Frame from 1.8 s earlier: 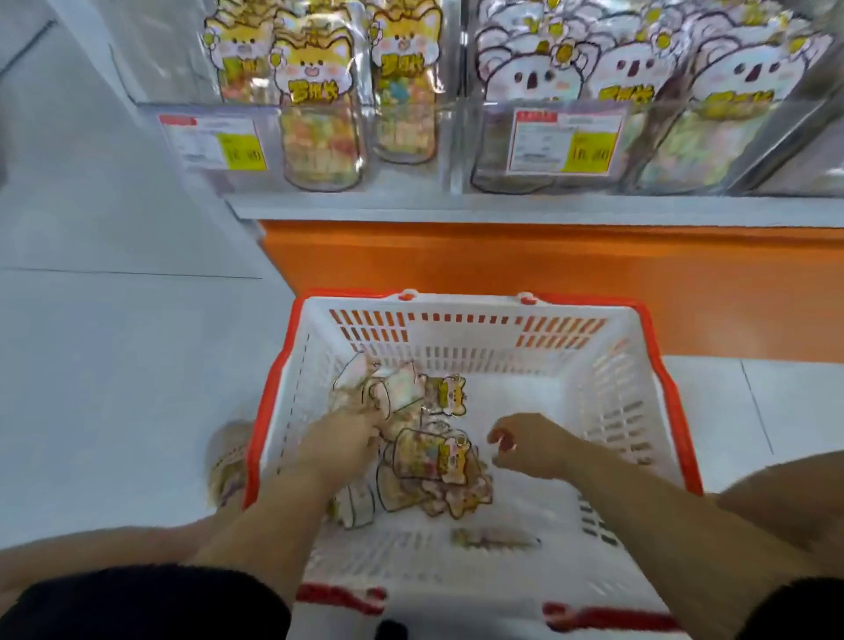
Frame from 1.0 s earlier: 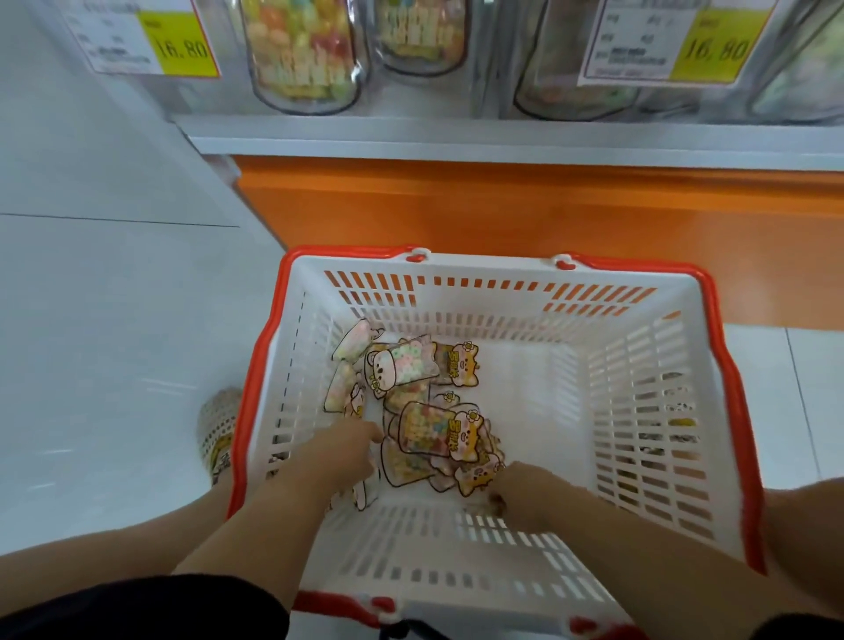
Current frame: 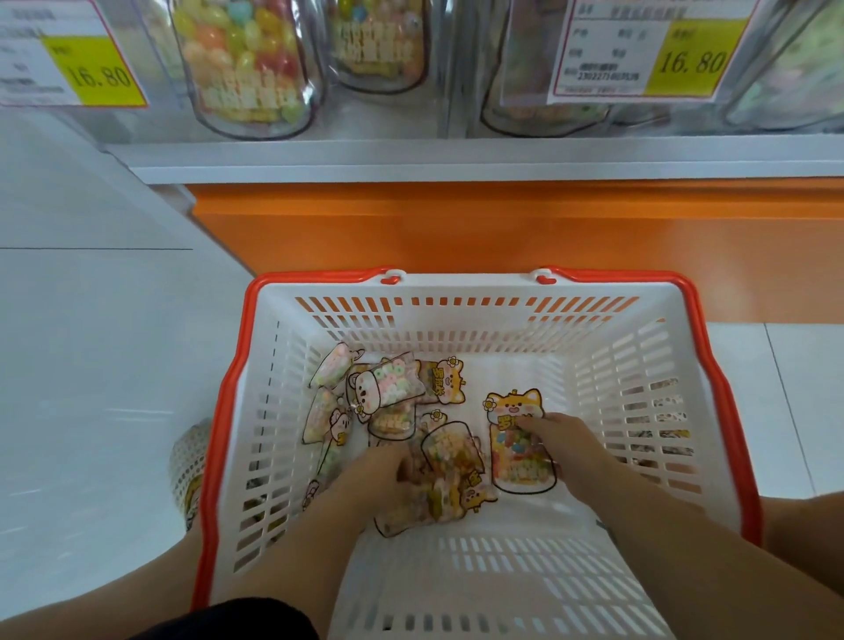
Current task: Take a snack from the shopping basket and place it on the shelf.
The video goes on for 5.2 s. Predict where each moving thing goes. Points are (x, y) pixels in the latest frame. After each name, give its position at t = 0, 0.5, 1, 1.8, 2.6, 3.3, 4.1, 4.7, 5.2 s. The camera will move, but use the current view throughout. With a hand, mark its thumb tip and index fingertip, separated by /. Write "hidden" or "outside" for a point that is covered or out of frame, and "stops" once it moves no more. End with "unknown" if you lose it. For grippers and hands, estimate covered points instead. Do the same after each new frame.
yellow fox candy pouches: (520, 442) (426, 405) (393, 396) (418, 342) outside outside outside outside outside
left hand: (411, 489)/(410, 477) (423, 405)/(417, 404) (393, 403)/(389, 389) (429, 343)/(400, 263) outside (162, 3)/outside (198, 44)/outside (183, 51)/(215, 72) (157, 14)/(196, 59)
right hand: (513, 425)/(516, 434) (474, 410)/(481, 435) (512, 397)/(511, 403) (386, 192)/(436, 112) outside (265, 24)/(274, 54) (272, 18)/(243, 51) (290, 65)/(230, 46) outside/(249, 52)

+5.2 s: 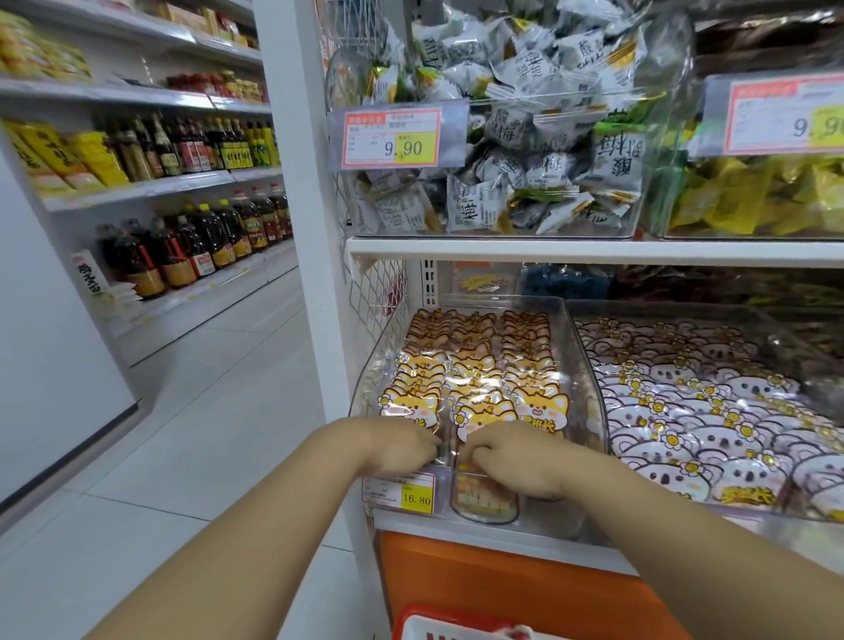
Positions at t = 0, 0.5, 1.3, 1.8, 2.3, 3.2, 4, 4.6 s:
yellow fox candy pouches: outside outside outside outside outside outside outside (557, 387)
left hand: (422, 446)/(424, 458) (431, 448)/(423, 459) outside outside outside outside outside (563, 435)/(501, 352)
right hand: (473, 453)/(461, 467) (481, 449)/(480, 465) outside outside outside outside outside (565, 408)/(585, 361)

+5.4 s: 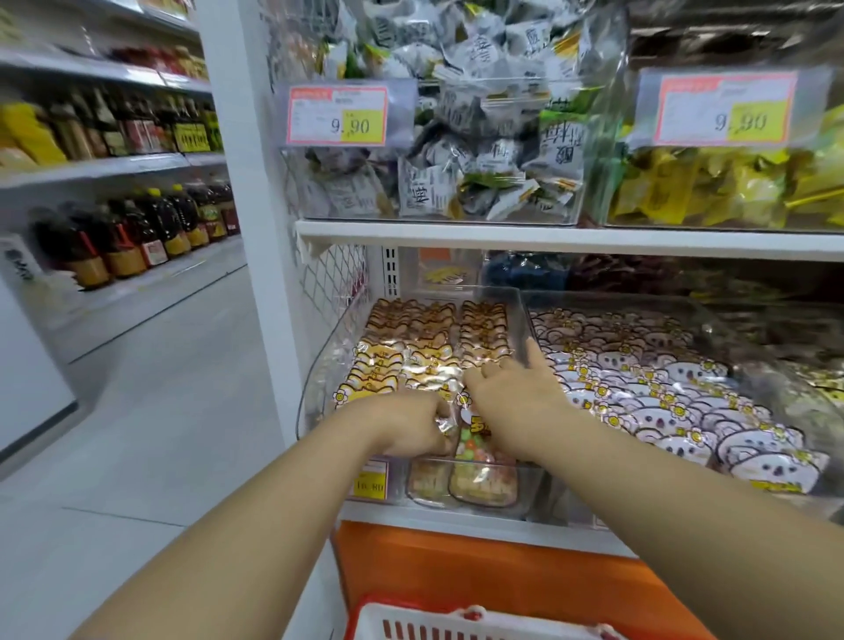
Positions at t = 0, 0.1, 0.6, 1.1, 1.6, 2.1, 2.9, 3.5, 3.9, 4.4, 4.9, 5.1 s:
left hand: (450, 449)/(449, 424) (441, 437)/(446, 421) (439, 436)/(425, 400) (426, 441)/(424, 404) (402, 416)/(419, 388) (408, 417)/(467, 359) (402, 412)/(457, 357) (412, 423)/(420, 387) (409, 401)/(426, 389) (408, 386)/(432, 394) (428, 444)/(426, 465) (417, 449)/(442, 466)
right hand: (498, 420)/(469, 366) (483, 411)/(455, 363) (489, 443)/(464, 415) (450, 442)/(445, 448) (459, 438)/(465, 448) (458, 441)/(467, 460) (435, 431)/(454, 443) (456, 444)/(459, 456) (453, 447)/(456, 456) (462, 456)/(459, 452) (458, 450)/(460, 455) (453, 446)/(457, 446)

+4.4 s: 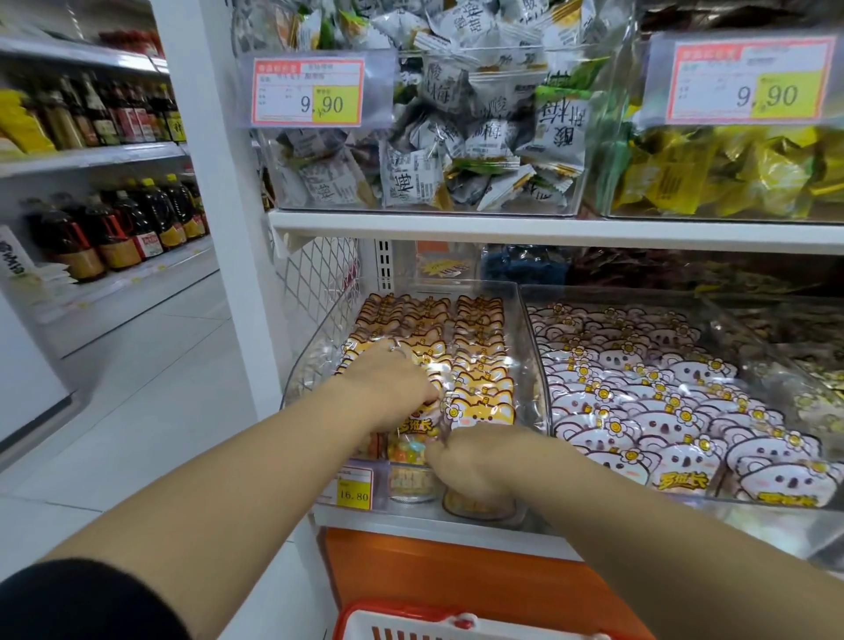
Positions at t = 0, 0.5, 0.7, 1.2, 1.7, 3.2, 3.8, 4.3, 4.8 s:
left hand: (399, 387)/(425, 394) (419, 447)/(417, 469) (408, 453)/(434, 471) (401, 461)/(427, 477) (432, 464)/(419, 472) outside outside outside outside
right hand: (454, 462)/(451, 456) (449, 456)/(452, 459) (445, 451)/(449, 450) (433, 434)/(457, 439) (454, 470)/(504, 482) outside outside outside outside

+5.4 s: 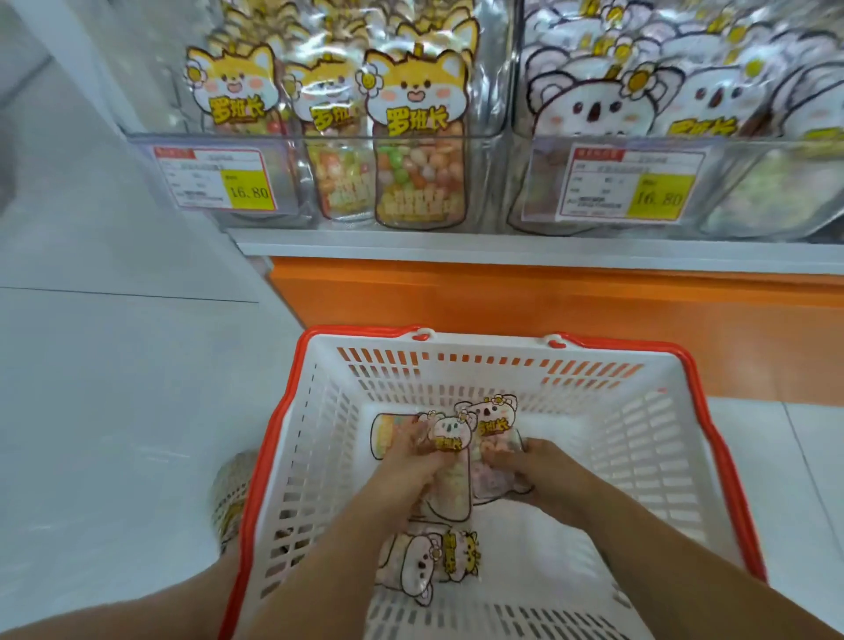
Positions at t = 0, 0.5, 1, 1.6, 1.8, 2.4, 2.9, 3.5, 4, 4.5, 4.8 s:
white koala candy pouch: (494, 449) (604, 381) (656, 326) outside (759, 18) (670, 112) (666, 130) (663, 170) stops
white koala candy pouch: hidden hidden hidden (541, 78) (506, 68) (495, 58) (534, 58) (592, 34) outside outside outside
white koala candy pouch: (447, 466) (460, 396) (558, 322) outside outside outside outside outside outside (684, 26) (717, 26)
left hand: (454, 458)/(441, 435) (469, 390)/(439, 367) (550, 288)/(639, 296) (603, 23)/(533, 61) outside/(494, 41) outside outside outside outside (677, 62)/(676, 5) (663, 64)/outside
right hand: (475, 464)/(487, 474) (582, 398)/(596, 431) (691, 454)/(674, 443) outside (799, 22)/outside (693, 138)/(776, 79) (715, 57)/(700, 62) outside outside (828, 100)/outside outside

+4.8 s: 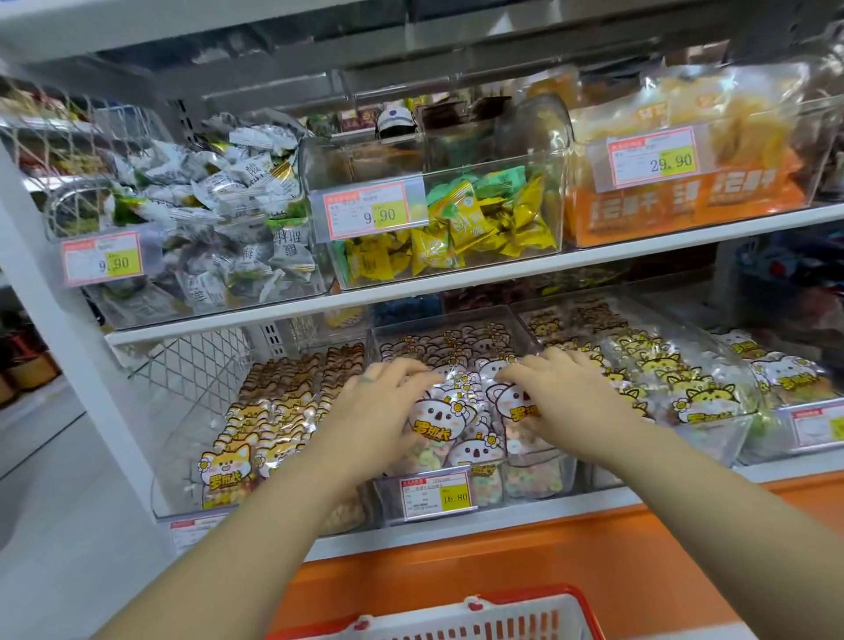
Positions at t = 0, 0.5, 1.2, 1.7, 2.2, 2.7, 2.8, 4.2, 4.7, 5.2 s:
white koala candy pouch: (522, 422) (523, 428) (526, 441) (528, 447) stops
white koala candy pouch: (433, 430) (424, 432) (434, 451) (423, 450) (422, 458) (426, 458) (427, 458) (423, 459) stops
left hand: (428, 437)/(448, 366) (401, 426)/(416, 393) (428, 454)/(418, 426) (422, 464)/(402, 437) (418, 469)/(399, 446) (422, 465)/(425, 421) (431, 469)/(423, 431) (442, 464)/(419, 438) (422, 466)/(413, 458) (424, 459)/(417, 443)
right hand: (513, 416)/(490, 365) (551, 405)/(510, 388) (542, 421)/(514, 400) (542, 426)/(530, 422) (543, 435)/(535, 427) (522, 444)/(519, 427) (506, 451)/(517, 428) (508, 439)/(510, 408) (543, 420)/(530, 420) (533, 449)/(523, 428)

